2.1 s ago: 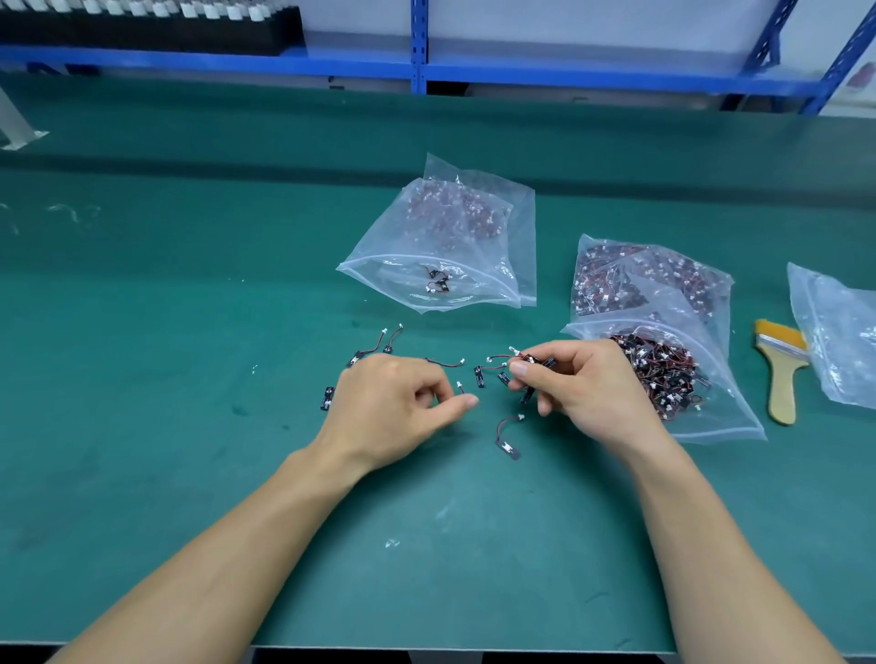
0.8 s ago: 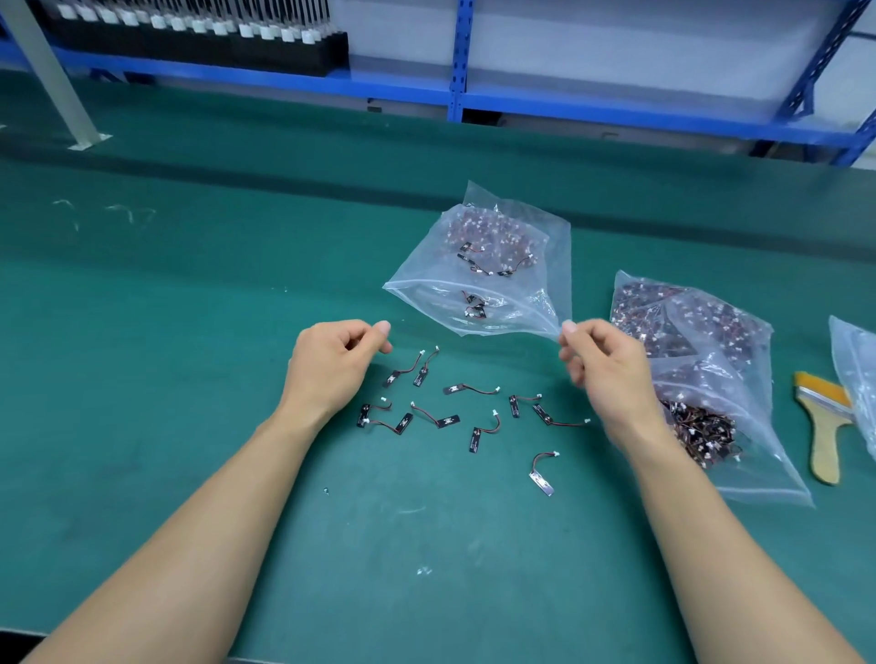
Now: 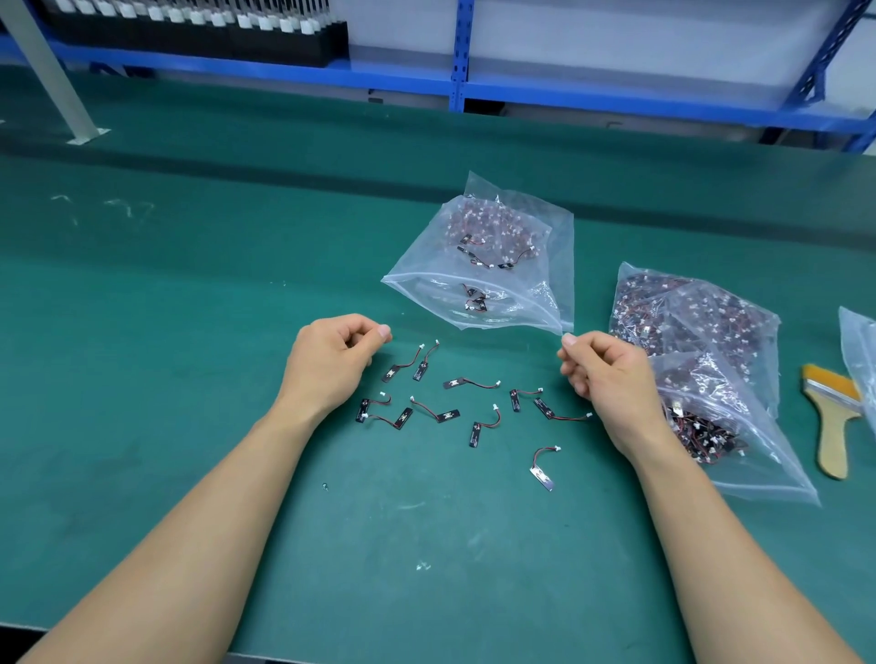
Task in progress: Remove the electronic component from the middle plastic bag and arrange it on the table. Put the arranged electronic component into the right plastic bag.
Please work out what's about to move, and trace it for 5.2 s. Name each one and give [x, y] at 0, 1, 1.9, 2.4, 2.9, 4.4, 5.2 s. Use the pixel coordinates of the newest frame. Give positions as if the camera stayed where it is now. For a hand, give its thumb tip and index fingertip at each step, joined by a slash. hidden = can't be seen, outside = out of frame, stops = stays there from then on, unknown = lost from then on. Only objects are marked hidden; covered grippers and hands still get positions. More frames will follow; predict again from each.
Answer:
batch of wired components: [461, 407] [461, 407] [461, 407] [461, 407] [461, 407] [522, 422] [509, 417]
left hand: [382, 326]/[385, 345] [388, 332]/[382, 351] [388, 332]/[383, 350] [388, 332]/[382, 353] [387, 333]/[383, 353] [570, 493]/[539, 379] [541, 468]/[528, 388]
right hand: [565, 333]/[561, 361] [563, 338]/[560, 363] [562, 339]/[560, 363] [562, 340]/[560, 364] [561, 339]/[559, 364] [559, 338]/[556, 362] [539, 355]/[545, 382]

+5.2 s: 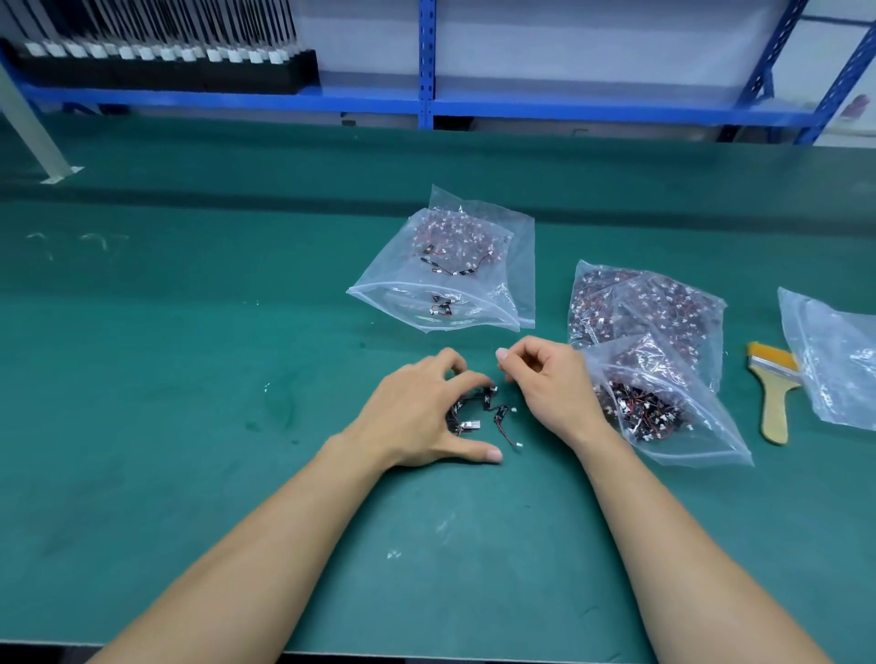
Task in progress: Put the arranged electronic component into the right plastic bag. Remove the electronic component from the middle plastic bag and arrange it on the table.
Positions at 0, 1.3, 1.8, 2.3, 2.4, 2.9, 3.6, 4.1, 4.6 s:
clear zip bag full of components: [652, 367] [637, 374] [649, 374] [638, 375] [637, 375] [631, 371] [641, 376] [638, 366] [638, 366]
small bunch of wired components: [446, 266] [446, 266] [446, 266] [446, 266] [446, 266] [446, 266] [446, 266] [446, 266] [461, 287]
batch of wired components: [479, 412] [487, 387] [634, 385] [603, 380] [602, 378] hidden hidden hidden hidden
left hand: [503, 455]/[490, 383] [485, 389]/[483, 385] [637, 359]/[636, 367] [590, 373]/[613, 366] [597, 376]/[626, 365] [607, 459]/[586, 436] [543, 378]/[549, 377] [419, 331]/[422, 348] [459, 302]/[472, 260]
right hand: [499, 350]/[506, 375] [605, 349]/[589, 344] [600, 316]/[591, 315] [593, 331]/[587, 328] [592, 332]/[585, 329] [593, 330]/[591, 332] [573, 318]/[569, 311] [447, 363]/[450, 332] [448, 360]/[446, 339]

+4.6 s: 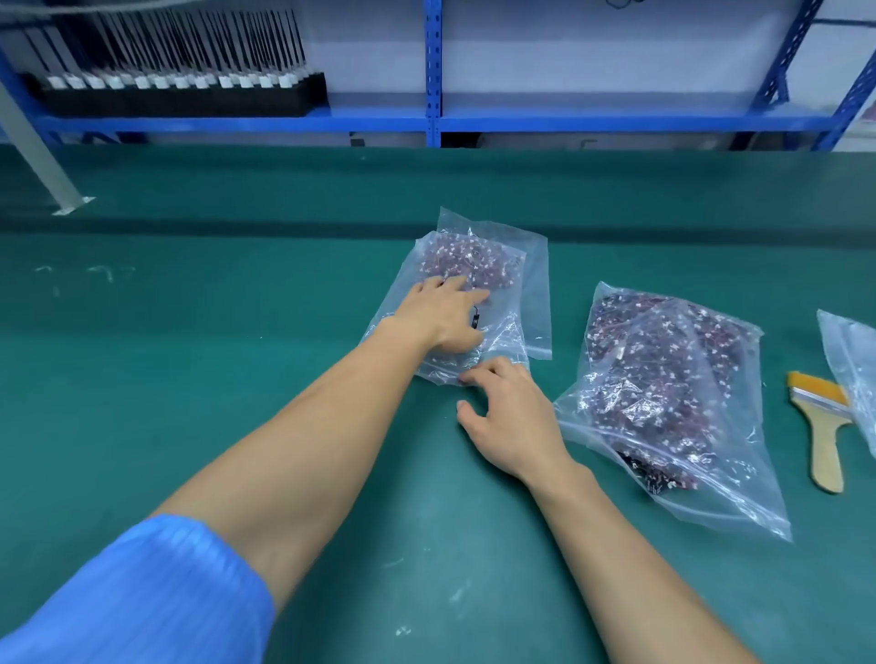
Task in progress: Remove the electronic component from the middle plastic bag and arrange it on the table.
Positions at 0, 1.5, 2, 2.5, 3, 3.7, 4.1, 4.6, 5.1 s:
clear zip bag with fewer components: [463, 294] [438, 309] [438, 309] [438, 309] [438, 309] [438, 309] [438, 309] [435, 308] [446, 306]
small bunch of wired components: [474, 316] [377, 434] hidden hidden hidden hidden hidden hidden hidden
black wired component: hidden hidden [352, 450] [376, 466] [376, 466] [376, 466] [376, 465] [406, 460] [406, 460]
black wired component: hidden hidden [435, 449] [449, 474] stops
black wired component: hidden hidden [378, 436] [368, 419] [360, 451] stops
left hand: [471, 333]/[484, 288] [371, 439]/[377, 395] [371, 436]/[370, 406] [368, 413]/[361, 392] [348, 408]/[366, 397] [338, 416]/[348, 410] [369, 456]/[374, 428] [384, 421]/[386, 416] [336, 412]/[347, 398]
right hand: [461, 397]/[458, 373] [417, 449]/[408, 431] [435, 454]/[464, 458] [439, 442]/[470, 455] [440, 432]/[468, 448] [438, 431]/[464, 448] [440, 426]/[465, 447] [463, 377]/[466, 389] [477, 385]/[472, 363]

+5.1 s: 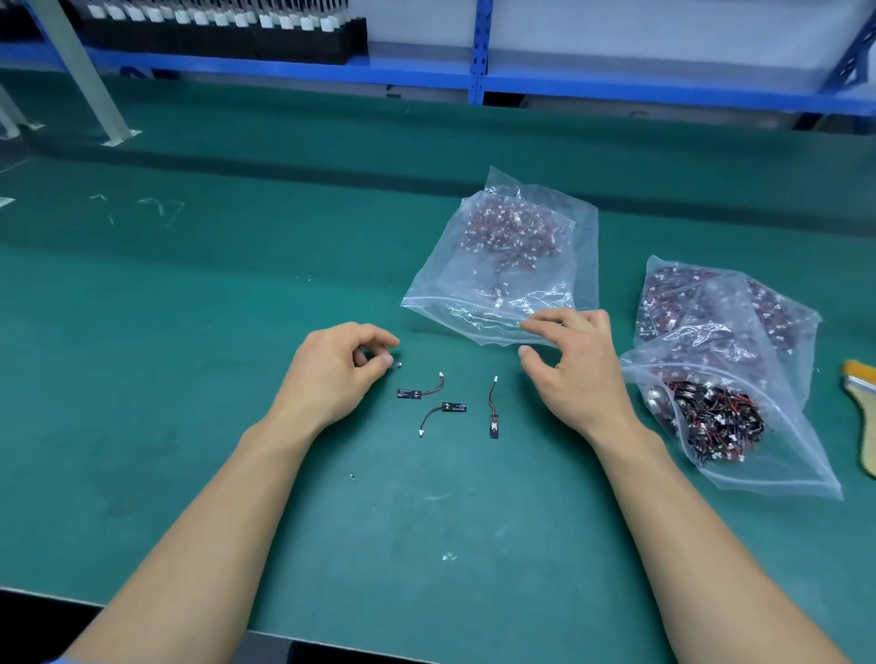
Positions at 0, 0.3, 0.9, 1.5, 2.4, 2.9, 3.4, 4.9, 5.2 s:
black wired component: [393, 364] [393, 364] hidden hidden hidden hidden hidden [367, 376] [369, 374]
black wired component: hidden hidden hidden hidden [444, 320] [476, 345] [524, 333] [528, 429] [528, 429]
black wired component: hidden hidden hidden hidden [439, 297] [469, 321] [436, 316] [374, 432] [407, 417]
left hand: [385, 357]/[396, 344] [382, 355]/[390, 346] [495, 318]/[510, 298] [496, 308]/[505, 309] [426, 318]/[429, 304] [461, 344]/[466, 328] [437, 323]/[443, 311] [360, 391]/[365, 383] [402, 427]/[408, 419]
right hand: [525, 343]/[521, 321] [530, 340]/[525, 316] [532, 345]/[531, 290] [533, 349]/[540, 290] [512, 332]/[505, 327] [482, 346]/[487, 355] [533, 340]/[539, 355] [509, 355]/[530, 386] [508, 355]/[527, 387]

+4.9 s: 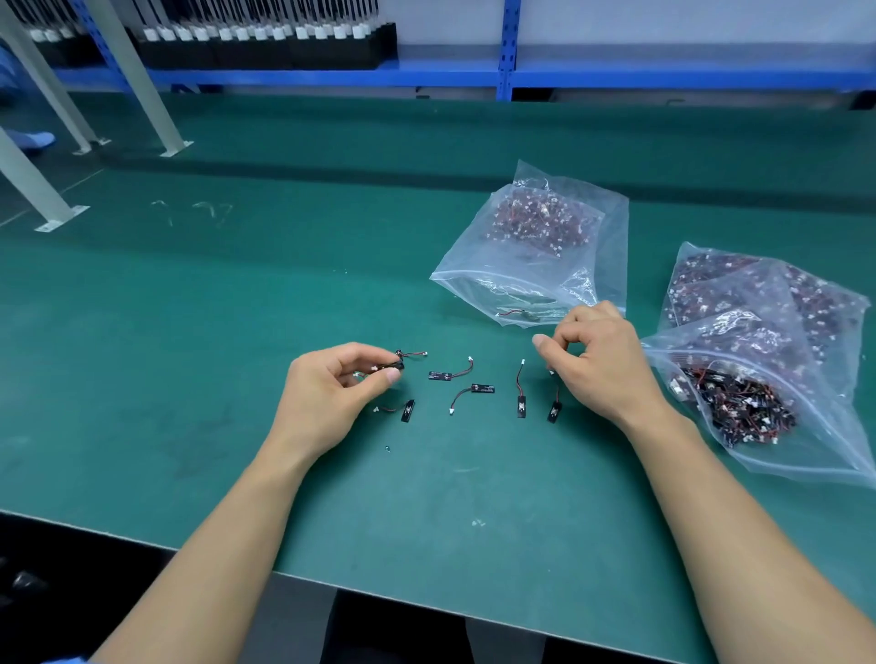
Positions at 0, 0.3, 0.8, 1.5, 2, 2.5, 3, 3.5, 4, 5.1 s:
black wired component: [407, 409] [438, 396] [434, 395] [438, 425] [458, 421] stops
left hand: [394, 372]/[398, 364] [433, 405]/[438, 397] [434, 402]/[441, 396] [443, 426]/[438, 428] [521, 308]/[535, 294] [517, 273]/[515, 285] [506, 282]/[510, 293] [513, 267]/[514, 284] [517, 270]/[523, 281] [517, 276]/[519, 287]
right hand: [535, 340]/[556, 369] [534, 340]/[552, 370] [537, 338]/[553, 368] [539, 334]/[543, 347] [558, 340]/[552, 283] [553, 343]/[545, 282] [546, 341]/[540, 285] stops

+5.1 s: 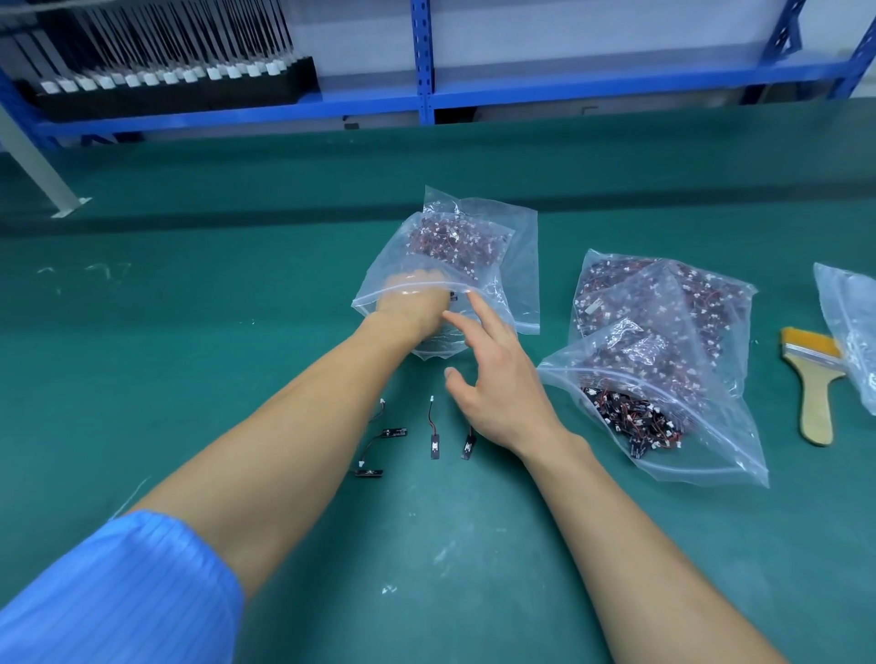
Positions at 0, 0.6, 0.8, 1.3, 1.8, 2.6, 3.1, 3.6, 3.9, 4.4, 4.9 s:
black wired component: [360, 422] [360, 422] [360, 422] [360, 422] [360, 422] [360, 422] [344, 416] [331, 420] stops
black wired component: [368, 474] [368, 474] [368, 474] [368, 474] [368, 474] [368, 474] [363, 474] [385, 469] stops
black wired component: hidden [441, 345] [438, 361] [446, 468] stops
black wired component: hidden hidden [402, 340] [429, 442] [423, 500] stops
black wired component: hidden [338, 466] [338, 466] [338, 466] [338, 466] [338, 466] [338, 466] [322, 475] [317, 476] [345, 466] [355, 465]
black wired component: hidden hidden [318, 469] [318, 469] [318, 469] [318, 469] [318, 469] [305, 467] [299, 471] [304, 465] [296, 462]
left hand: [426, 306]/[427, 317] [427, 342]/[427, 361] [388, 346]/[393, 354] [408, 446]/[420, 441] [345, 375]/[352, 378] [327, 396]/[321, 390] [337, 427]/[323, 398] [304, 483]/[318, 402] [309, 445]/[308, 429] [311, 473]/[308, 431] [313, 402]/[299, 397]
right hand: [454, 372]/[445, 312] [443, 342]/[442, 342] [440, 349]/[437, 347] [439, 427]/[443, 432] [446, 392]/[456, 408] [392, 430]/[391, 431] [360, 467]/[363, 459] [389, 457]/[388, 460] [340, 475]/[337, 468] [343, 478]/[346, 470] [428, 372]/[424, 382]

